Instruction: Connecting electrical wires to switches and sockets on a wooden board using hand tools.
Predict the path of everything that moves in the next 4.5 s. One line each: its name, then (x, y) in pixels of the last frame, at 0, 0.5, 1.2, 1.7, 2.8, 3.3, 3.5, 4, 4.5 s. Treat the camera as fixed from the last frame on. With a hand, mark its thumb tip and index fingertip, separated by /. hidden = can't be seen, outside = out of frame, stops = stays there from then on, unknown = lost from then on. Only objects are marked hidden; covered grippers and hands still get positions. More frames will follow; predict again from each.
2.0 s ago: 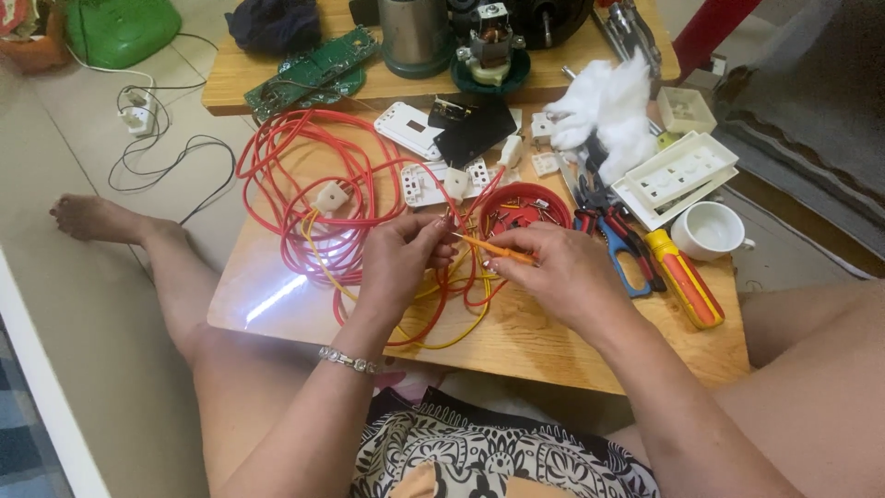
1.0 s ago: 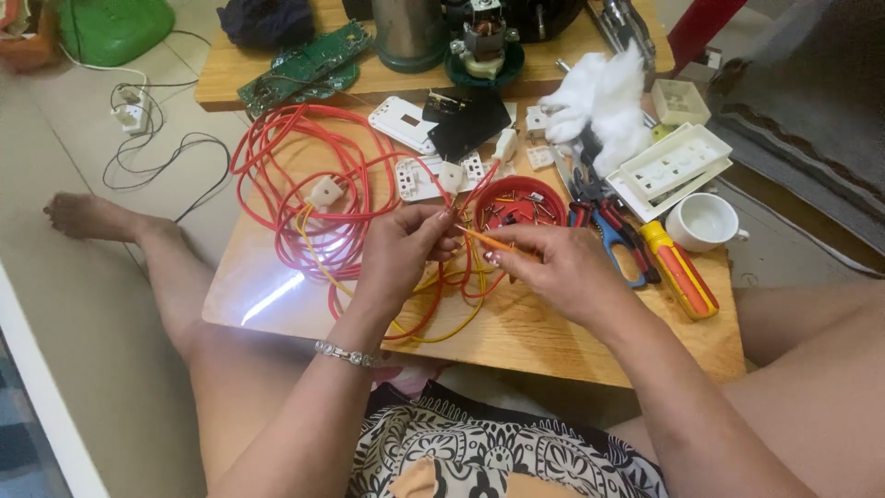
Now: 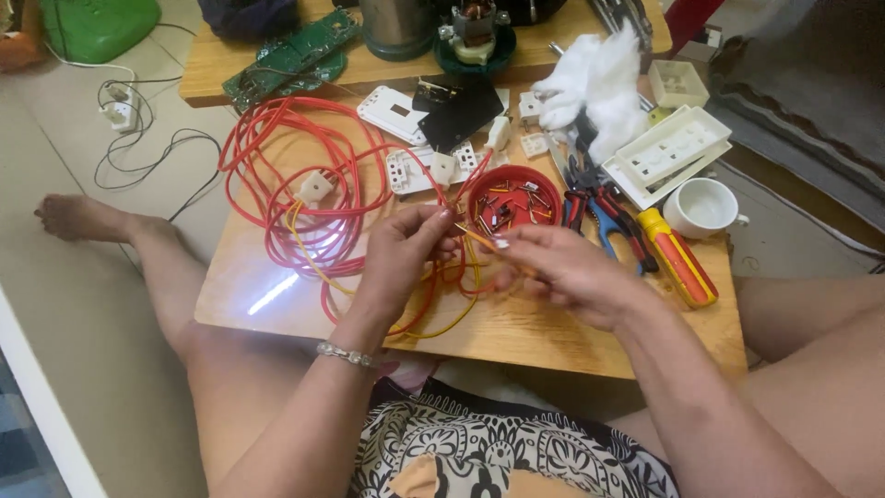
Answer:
small orange tester screwdriver: (485, 242) (480, 244) (541, 219) (580, 203) (536, 281) stops
short red cord with brass pins: (462, 266) (464, 272) (471, 275) (480, 269) (476, 258) (503, 227) (516, 257) stops
left hand: (443, 214)/(452, 216) (449, 218)/(457, 220) (446, 201)/(455, 204) (462, 199)/(467, 199) (437, 180)/(442, 184) (462, 199)/(467, 201) (474, 218)/(474, 211) (494, 257)/(497, 241) (494, 264)/(487, 250)
right hand: (502, 245)/(489, 244) (502, 258)/(484, 250) (554, 203)/(541, 211) (570, 225)/(586, 186) (499, 254)/(504, 260) (501, 238)/(503, 230) (532, 225)/(535, 221) (548, 222)/(546, 223) (549, 220)/(548, 221)

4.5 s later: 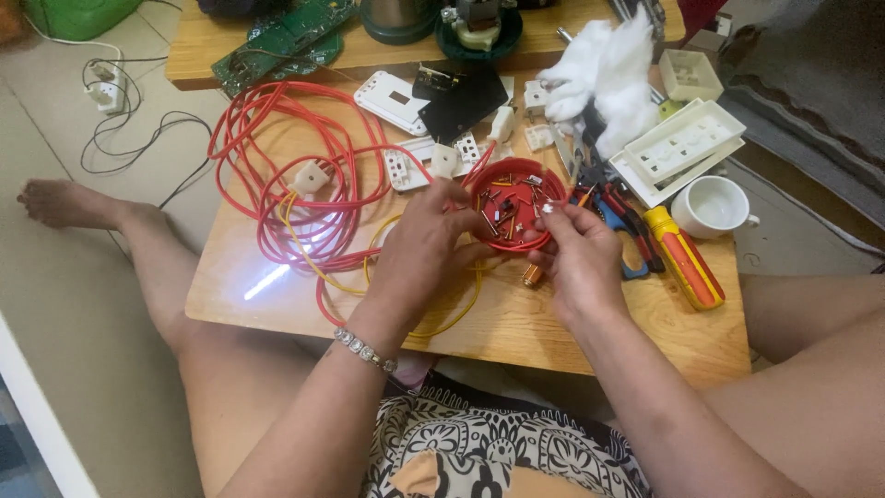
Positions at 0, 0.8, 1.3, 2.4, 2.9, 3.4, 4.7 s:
short red cord with brass pins: (519, 246) (512, 241) (510, 243) (532, 239) (531, 241) (533, 242) (547, 258)
white plug casing half: (539, 137) (539, 137) (539, 137) (539, 137) (539, 137) (534, 131) (501, 207)
left hand: (492, 254)/(486, 240) (493, 145)/(494, 144) (490, 147)/(484, 140) (545, 152)/(515, 134) (530, 159)/(513, 138) (535, 156)/(513, 131) (493, 231)/(494, 191)
right hand: (549, 209)/(548, 210) (539, 198)/(534, 201) (542, 194)/(535, 199) (569, 196)/(561, 199) (565, 202)/(558, 204) (560, 200)/(555, 204) (568, 214)/(564, 220)

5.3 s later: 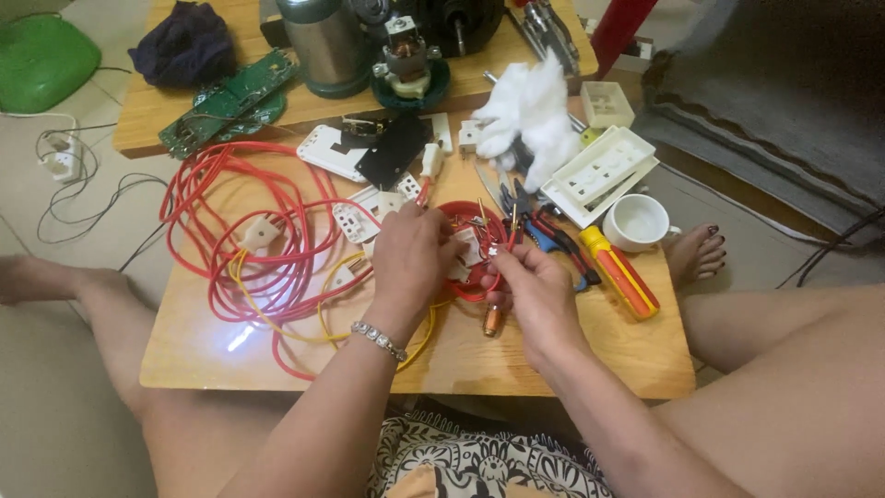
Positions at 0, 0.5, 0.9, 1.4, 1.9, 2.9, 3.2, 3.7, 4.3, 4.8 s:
short red cord with brass pins: (484, 288) (464, 277) (466, 280) (458, 270) (463, 262) (465, 219) (469, 232) (449, 234) (414, 248) (410, 262)
white plug casing half: (465, 246) (447, 214) (446, 223) (430, 220) (431, 221) (443, 222) hidden hidden hidden hidden
left hand: (461, 247)/(446, 236) (428, 207)/(425, 209) (420, 221)/(425, 208) (403, 220)/(405, 208) (400, 225)/(405, 214) (445, 244)/(452, 240) (452, 258)/(457, 264) (428, 232)/(435, 243) (397, 196)/(406, 196) (389, 192)/(397, 193)
right hand: (493, 254)/(491, 257) (470, 231)/(465, 233) (447, 248)/(457, 232) (469, 237)/(464, 223) (472, 225)/(475, 191) (485, 207)/(482, 177) (477, 211)/(481, 198) (458, 241)/(459, 221) (424, 258)/(420, 242) (406, 276)/(403, 254)

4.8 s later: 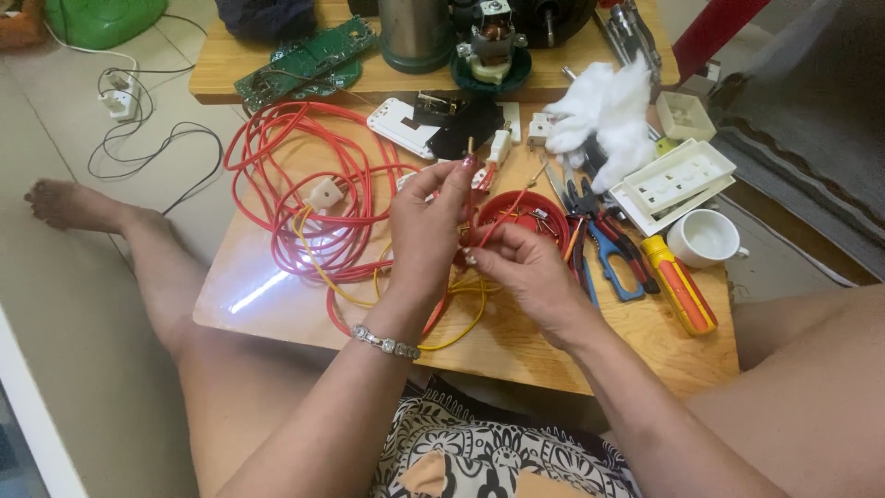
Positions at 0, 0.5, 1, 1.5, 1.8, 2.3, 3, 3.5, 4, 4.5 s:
short red cord with brass pins: (473, 242) (476, 228) (487, 219) (518, 225) (521, 215) (550, 182) (534, 245) (501, 270) (510, 286) (511, 286)
white plug casing half: hidden hidden hidden hidden hidden (445, 153) (454, 188) (460, 210) (473, 208) (481, 199)
left hand: (466, 169)/(467, 172) (493, 194)/(494, 181) (472, 196)/(472, 211) (510, 199)/(500, 214) (497, 177)/(493, 192) (464, 171)/(467, 150) (479, 312)/(480, 307) (452, 224)/(435, 169) (481, 223)/(466, 181) (476, 220)/(462, 179)
right hand: (468, 255)/(465, 233) (486, 237)/(470, 235) (499, 229)/(492, 223) (509, 230)/(511, 212) (521, 224)/(520, 205) (603, 186)/(611, 176) (556, 200)/(546, 194) (498, 231)/(495, 223) (500, 224)/(505, 219) (499, 225)/(499, 224)

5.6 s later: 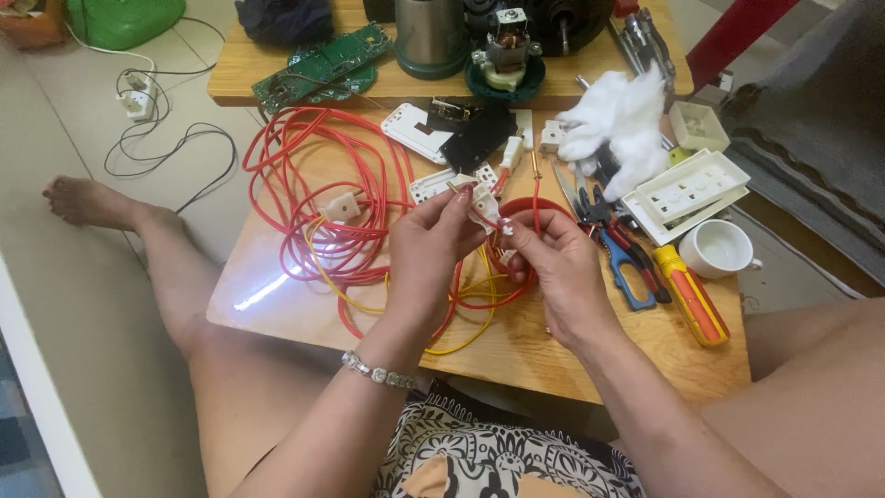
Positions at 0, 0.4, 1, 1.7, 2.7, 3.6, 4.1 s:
white plug casing half: (485, 205) (492, 203) (498, 206) (502, 200) (493, 196) (496, 195) (507, 193)
left hand: (465, 194)/(466, 191) (473, 194)/(474, 191) (481, 196)/(483, 186) (489, 186)/(488, 185) (471, 185)/(483, 183) (470, 180)/(481, 177) (489, 185)/(491, 168)
right hand: (502, 224)/(509, 221) (500, 225)/(503, 219) (494, 232)/(501, 224) (504, 221)/(502, 219) (515, 224)/(507, 208) (509, 229)/(510, 202) (515, 221)/(519, 196)

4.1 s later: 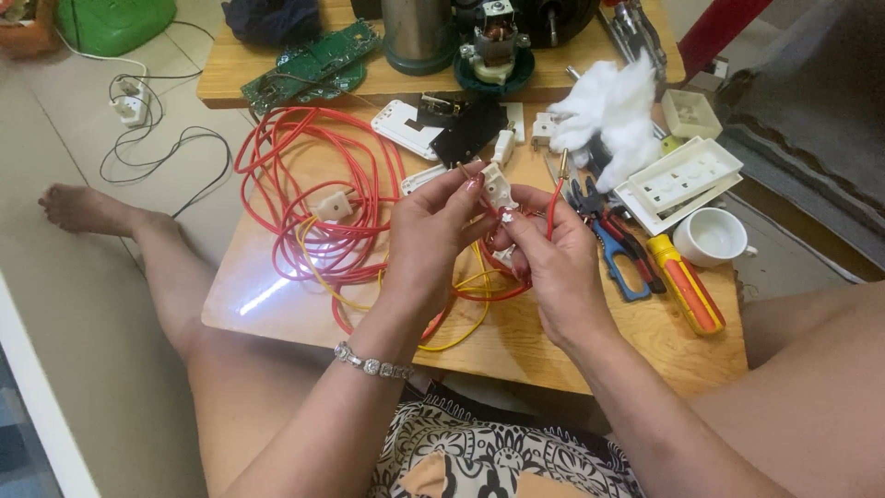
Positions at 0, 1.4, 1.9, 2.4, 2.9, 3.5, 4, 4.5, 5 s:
white plug casing half: (496, 190) (516, 188) (495, 187) (497, 184) (497, 186) (481, 195) (488, 198) (491, 197) (497, 200)
left hand: (478, 182)/(480, 165) (507, 202)/(500, 172) (478, 180)/(477, 152) (481, 184)/(480, 160) (481, 186)/(478, 169) (464, 190)/(461, 180) (471, 197)/(468, 180) (489, 200)/(484, 177) (496, 198)/(495, 180)
right hand: (506, 218)/(509, 193) (511, 212)/(506, 198) (505, 216)/(507, 196) (519, 213)/(516, 195) (510, 210)/(510, 196) (499, 214)/(500, 201) (513, 212)/(521, 206) (515, 216)/(516, 213) (511, 220)/(513, 219)

